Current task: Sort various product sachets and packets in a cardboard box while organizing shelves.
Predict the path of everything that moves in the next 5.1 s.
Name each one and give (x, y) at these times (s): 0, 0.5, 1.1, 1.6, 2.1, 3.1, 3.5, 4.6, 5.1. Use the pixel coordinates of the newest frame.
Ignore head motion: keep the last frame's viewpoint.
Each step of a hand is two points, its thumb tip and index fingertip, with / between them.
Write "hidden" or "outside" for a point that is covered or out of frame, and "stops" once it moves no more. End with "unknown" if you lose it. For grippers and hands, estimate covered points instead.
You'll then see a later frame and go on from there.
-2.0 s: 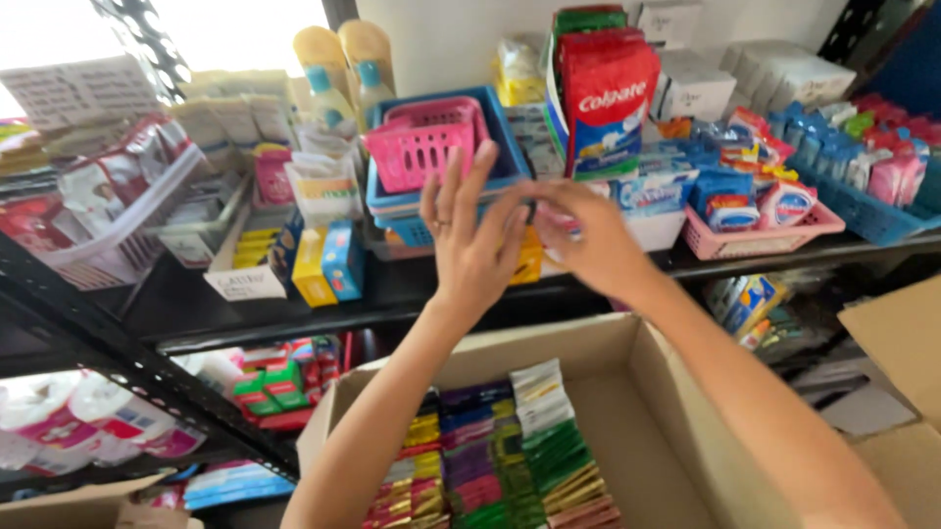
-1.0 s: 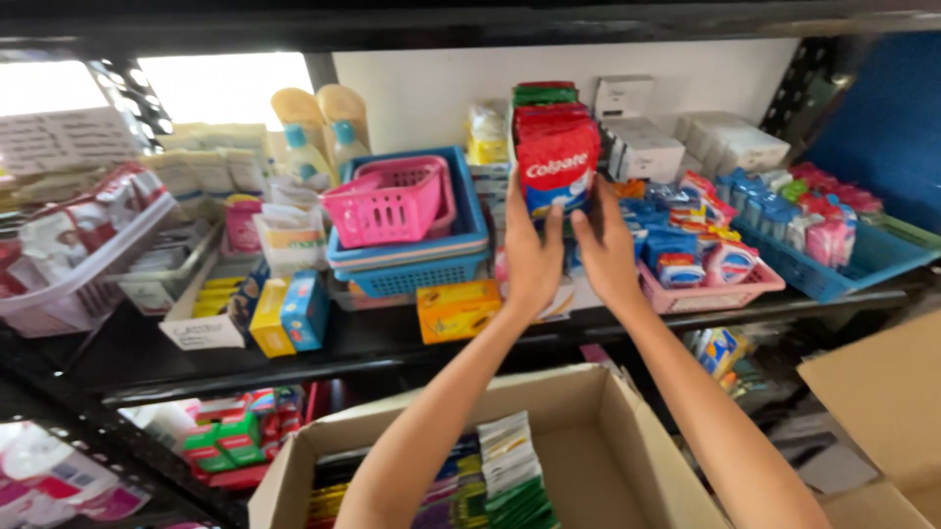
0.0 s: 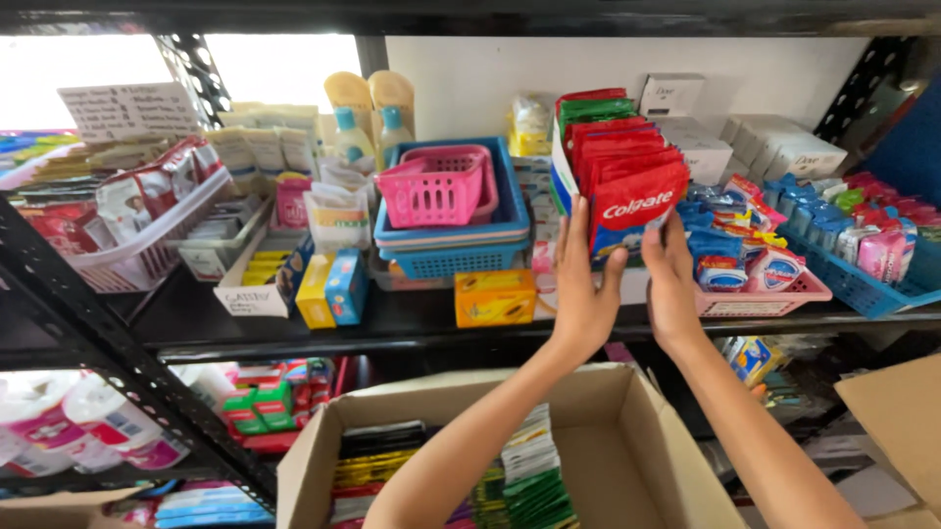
white display carton of Colgate sachets: (617, 179) (616, 186) (641, 187) (735, 322) (632, 499) (484, 492) (481, 513) (486, 506) (492, 506)
left hand: (621, 251)/(577, 202) (583, 223)/(578, 199) (606, 265)/(598, 225) (650, 390)/(635, 326) outside/(559, 478) outside/(447, 505) outside/(444, 512) (483, 478)/(459, 444) (485, 488)/(463, 450)
right hand: (656, 228)/(649, 195) (672, 201)/(635, 199) (696, 241)/(677, 223) (766, 443)/(741, 402) unknown

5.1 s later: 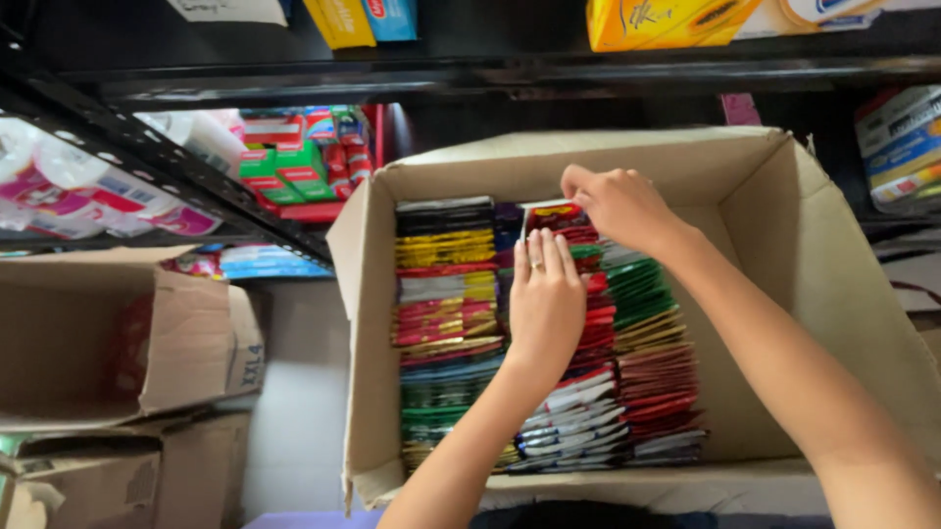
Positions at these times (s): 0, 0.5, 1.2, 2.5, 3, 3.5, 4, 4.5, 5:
red Closeup sachets: (556, 217) (555, 220) (555, 220) (605, 196) (747, 206) (694, 196) (693, 185) (684, 180) (684, 185)
right hand: (576, 197)/(572, 195) (570, 216)/(568, 207) (564, 216)/(565, 210) (637, 200)/(639, 185) (754, 194)/(750, 187) (711, 180)/(701, 181) (674, 193)/(714, 181) (658, 187)/(684, 188) (737, 178)/(757, 150)

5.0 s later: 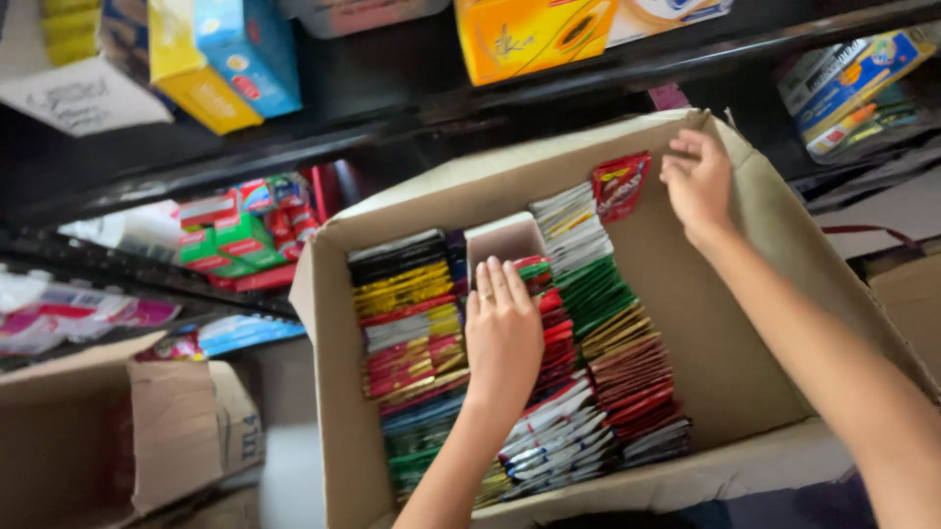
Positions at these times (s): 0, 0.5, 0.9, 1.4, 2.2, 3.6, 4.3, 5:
red Closeup sachet bunch: hidden hidden (512, 260) (496, 254) (495, 251) (649, 181) (628, 193) (625, 192)
right hand: (665, 168)/(677, 138) (514, 259)/(504, 240) (519, 246)/(509, 235) (526, 261)/(518, 245) (524, 248)/(521, 237) (676, 163)/(671, 149) (637, 188)/(633, 182) (635, 187)/(671, 166)

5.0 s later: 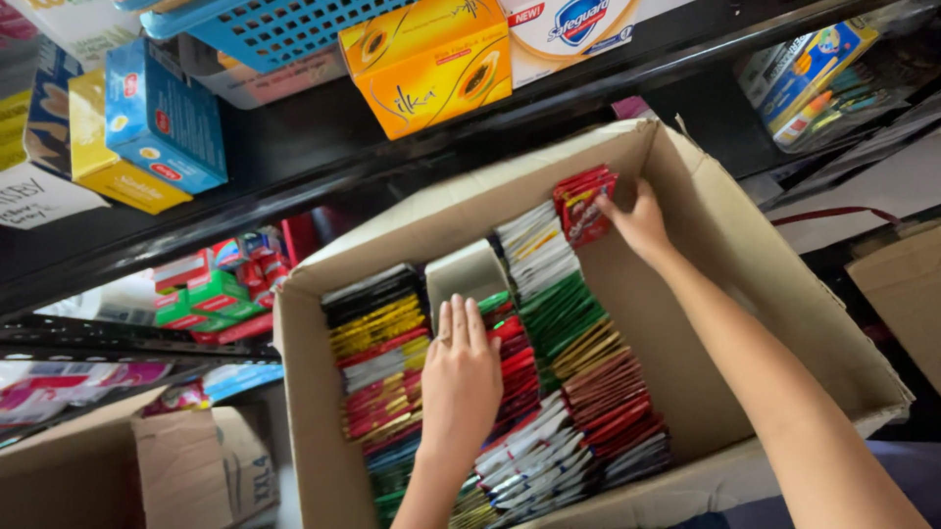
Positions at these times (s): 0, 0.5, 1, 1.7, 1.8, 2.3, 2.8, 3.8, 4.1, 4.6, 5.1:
right hand: (599, 200)/(633, 174) (580, 212)/(585, 207) (571, 213)/(576, 209) (598, 214)/(616, 211) (601, 207)/(610, 204) (483, 306)/(474, 288) (477, 294)/(470, 284) (490, 306)/(470, 282) (491, 312)/(470, 288) (493, 312)/(471, 293) (485, 305)/(466, 291)

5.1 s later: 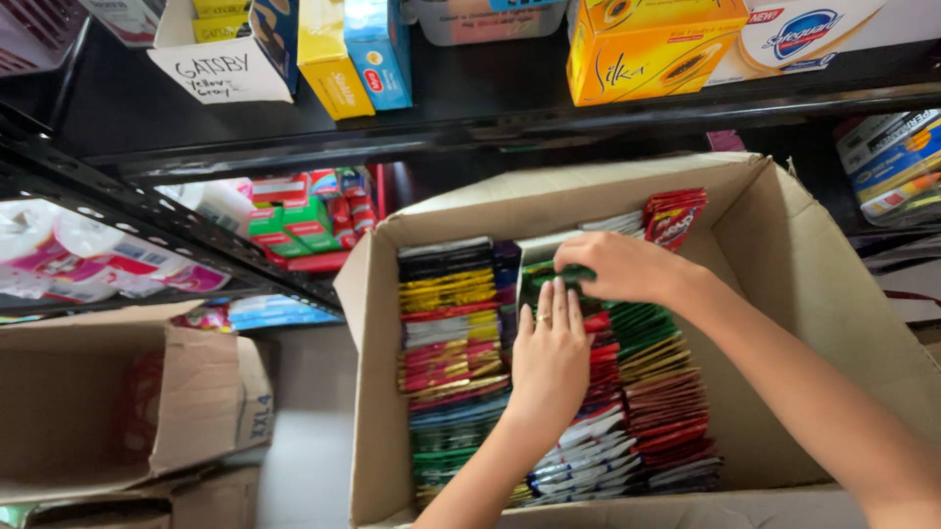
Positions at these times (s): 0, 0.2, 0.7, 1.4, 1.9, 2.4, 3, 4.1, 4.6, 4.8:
green Closeup sachet bunch: (551, 275) (548, 269) (544, 270) (719, 238) (690, 255) (671, 235) (667, 224) (677, 229) stops
green Closeup sachets: hidden hidden hidden hidden hidden hidden hidden hidden (575, 282) (556, 271)
right hand: (580, 286)/(564, 268) (576, 274)/(570, 264) (563, 264)/(556, 252) (745, 227)/(744, 205) (716, 245)/(702, 236) (682, 239)/(721, 217) (643, 244)/(653, 232) (587, 294)/(580, 273) (585, 276)/(579, 270) (583, 262)/(578, 256)

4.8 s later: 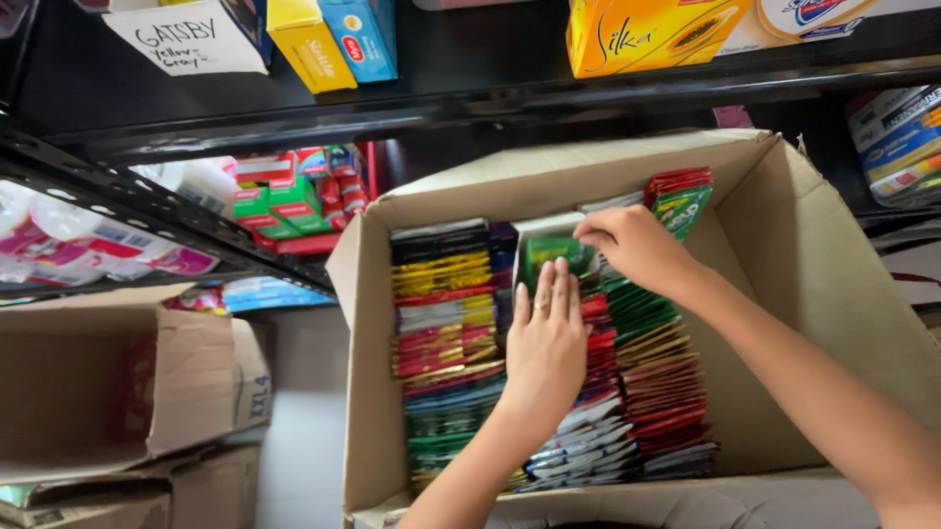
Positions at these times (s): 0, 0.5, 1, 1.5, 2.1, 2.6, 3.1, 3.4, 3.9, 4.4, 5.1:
green Closeup sachets: (554, 256) (550, 257) (548, 262) (549, 254) (559, 260) (728, 234) (684, 233) (671, 222) (669, 219) (663, 218) (676, 222)
left hand: (582, 323)/(569, 274) (575, 344)/(570, 310) (594, 350)/(578, 300) (592, 346)/(575, 295) (595, 345)/(578, 311) (597, 342)/(579, 311) (597, 338)/(582, 309) (597, 337)/(580, 311) (596, 339)/(581, 308) (593, 339)/(577, 309) (590, 337)/(574, 291)
right hand: (583, 247)/(578, 240) (574, 257)/(563, 229) (564, 260)/(541, 232) (573, 242)/(555, 230) (602, 246)/(585, 240) (767, 210)/(749, 206) (700, 220)/(705, 208) (660, 237)/(714, 198) (650, 237)/(679, 208) (651, 233)/(679, 202) (717, 195)/(722, 178)

